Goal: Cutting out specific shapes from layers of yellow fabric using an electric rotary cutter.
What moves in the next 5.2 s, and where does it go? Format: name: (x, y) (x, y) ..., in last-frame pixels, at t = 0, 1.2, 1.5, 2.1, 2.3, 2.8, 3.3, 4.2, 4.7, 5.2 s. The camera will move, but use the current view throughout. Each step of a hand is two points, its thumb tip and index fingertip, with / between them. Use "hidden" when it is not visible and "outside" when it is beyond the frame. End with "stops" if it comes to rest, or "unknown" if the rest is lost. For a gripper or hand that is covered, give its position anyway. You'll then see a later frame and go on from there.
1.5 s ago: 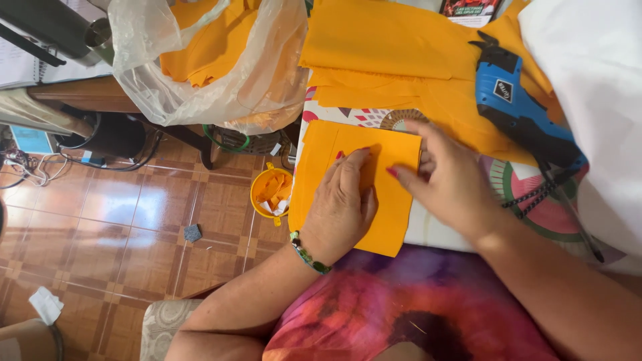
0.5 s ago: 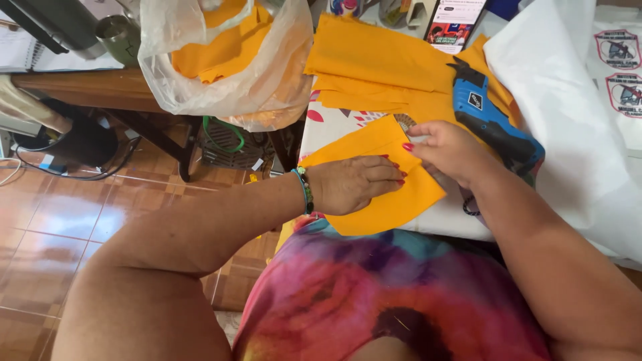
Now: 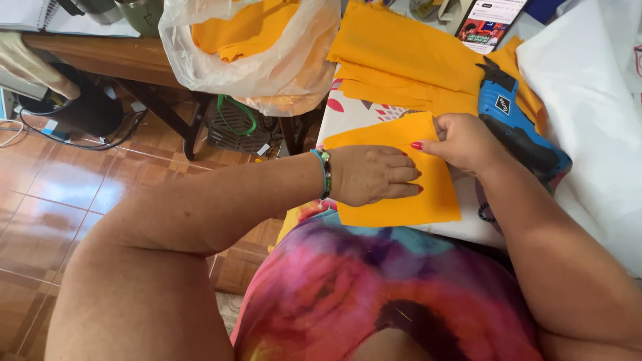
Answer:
blue and black electric cutter: (519, 125) (519, 125) (510, 124) (510, 156) (519, 230) (526, 240) (522, 240) (520, 234) (513, 232) (512, 235)
left hand: (394, 192)/(421, 189) (408, 196)/(405, 154) (414, 198)/(405, 156) (445, 220)/(405, 157) (426, 194)/(405, 156) (421, 192)/(404, 158) (420, 190)/(405, 158) (440, 215)/(410, 164) (429, 193)/(412, 163) (433, 191)/(420, 161)
right hand: (413, 151)/(433, 153) (469, 169)/(481, 142) (498, 157)/(517, 117) (523, 195)/(513, 178) (546, 269)/(534, 237) (548, 275)/(540, 243) (548, 279)/(539, 246) (546, 268)/(535, 237) (534, 269)/(524, 240) (526, 267)/(514, 230)

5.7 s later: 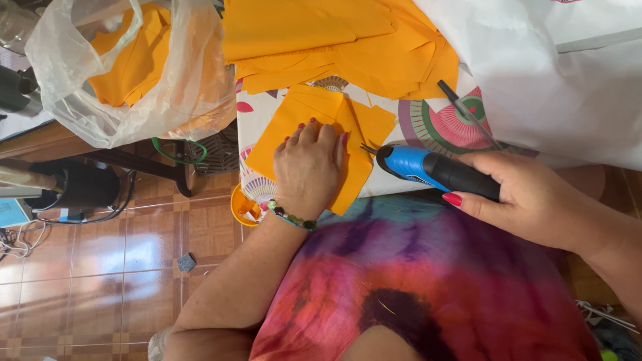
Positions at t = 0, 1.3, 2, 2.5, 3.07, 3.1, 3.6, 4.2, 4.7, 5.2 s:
blue and black electric cutter: (439, 171) (464, 171) (464, 169) (463, 169) (456, 162) (456, 162) (451, 160) (454, 157) stops
left hand: (345, 135)/(331, 139) (354, 143)/(326, 138) (355, 143)/(326, 138) (354, 142)/(326, 138) (348, 154)/(322, 136) (348, 155)/(321, 137) (343, 164)/(320, 131) (346, 170)/(319, 133) stops
right hand: (452, 199)/(438, 159) (487, 201)/(472, 167) (487, 199)/(473, 166) (484, 198)/(473, 168) (477, 190)/(470, 160) (477, 189)/(470, 160) (468, 186)/(463, 154) (480, 186)/(469, 155) (474, 187)/(465, 153) (474, 183)/(468, 150)

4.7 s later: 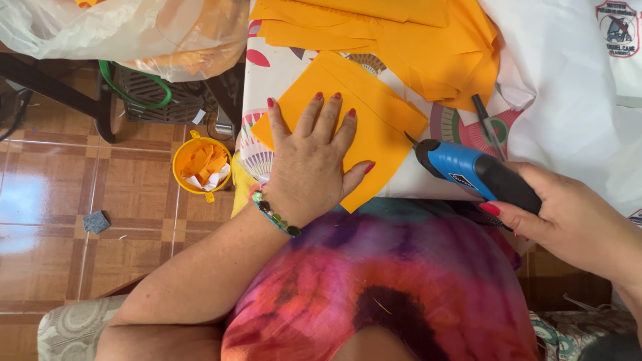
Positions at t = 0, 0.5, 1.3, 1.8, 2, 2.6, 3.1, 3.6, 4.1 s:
blue and black electric cutter: (476, 172) (476, 170) (463, 159) (449, 146) (444, 142) (417, 121) (403, 100) (400, 96) (386, 83)
right hand: (497, 209)/(488, 172) (496, 205)/(490, 169) (479, 192)/(476, 170) (466, 180)/(464, 158) (462, 174)/(463, 160) (434, 150)/(438, 145) (419, 127)/(427, 121) (416, 123)/(427, 119) (397, 110)/(412, 108)

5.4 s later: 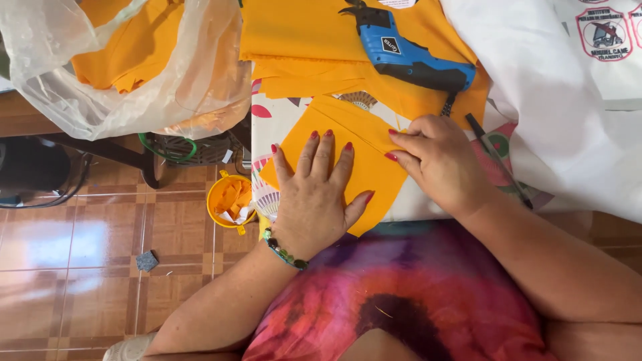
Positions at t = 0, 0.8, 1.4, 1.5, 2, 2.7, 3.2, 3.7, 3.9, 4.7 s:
blue and black electric cutter: (406, 58) (406, 58) (406, 58) (406, 58) (436, 94) (491, 213) (490, 212) (493, 216) (489, 211) (483, 199)
narrow yellow fabric offcut strip: (366, 118) (367, 114) (380, 93) (385, 100) stops
right hand: (391, 154)/(390, 136) (372, 185)/(357, 135) (437, 95)/(413, 91) (437, 91)/(433, 48) (462, 141)/(463, 103) (507, 250)/(515, 202) (512, 248)/(513, 197) (495, 252)/(508, 200) (497, 251)/(494, 200) (510, 238)/(491, 187)

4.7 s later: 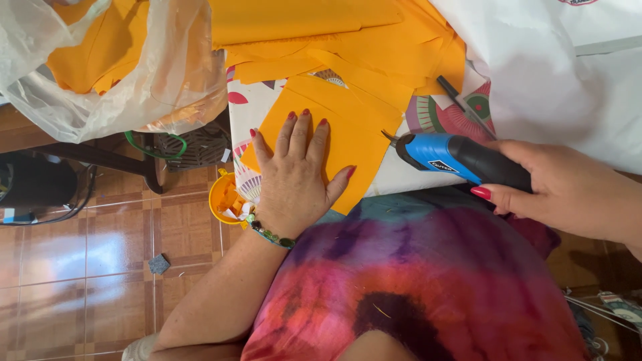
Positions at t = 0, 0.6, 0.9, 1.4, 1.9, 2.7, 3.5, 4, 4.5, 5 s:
right hand: (492, 197)/(472, 149) (493, 190)/(478, 156) (488, 190)/(475, 152) (487, 191)/(484, 170) (481, 188)/(485, 165) (483, 188)/(478, 157) (484, 187)/(480, 158) (486, 187)/(484, 160) (488, 187)/(486, 160) (489, 185)/(479, 151)

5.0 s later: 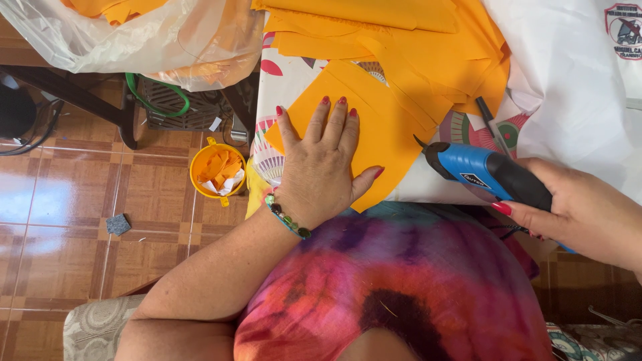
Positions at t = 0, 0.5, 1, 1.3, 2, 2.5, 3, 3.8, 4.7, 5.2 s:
blue and black electric cutter: (488, 173) (488, 172) (487, 168) (485, 165) (480, 162) (478, 159) (474, 156) (459, 147) (441, 135) (432, 128)
left hand: (383, 171)/(354, 113) (382, 170)/(353, 113) (381, 171)/(353, 113) (383, 171)/(352, 112) (382, 170)/(375, 128) (382, 170)/(375, 129) (383, 173)/(361, 118) (384, 174)/(353, 112) stops
right hand: (508, 210)/(502, 175) (507, 208)/(497, 169) (507, 203)/(496, 169) (511, 199)/(499, 165) (499, 197)/(491, 163) (495, 195)/(489, 166) (495, 190)/(485, 154) (474, 181)/(472, 153) (453, 168)/(460, 147) (440, 160)/(452, 133)

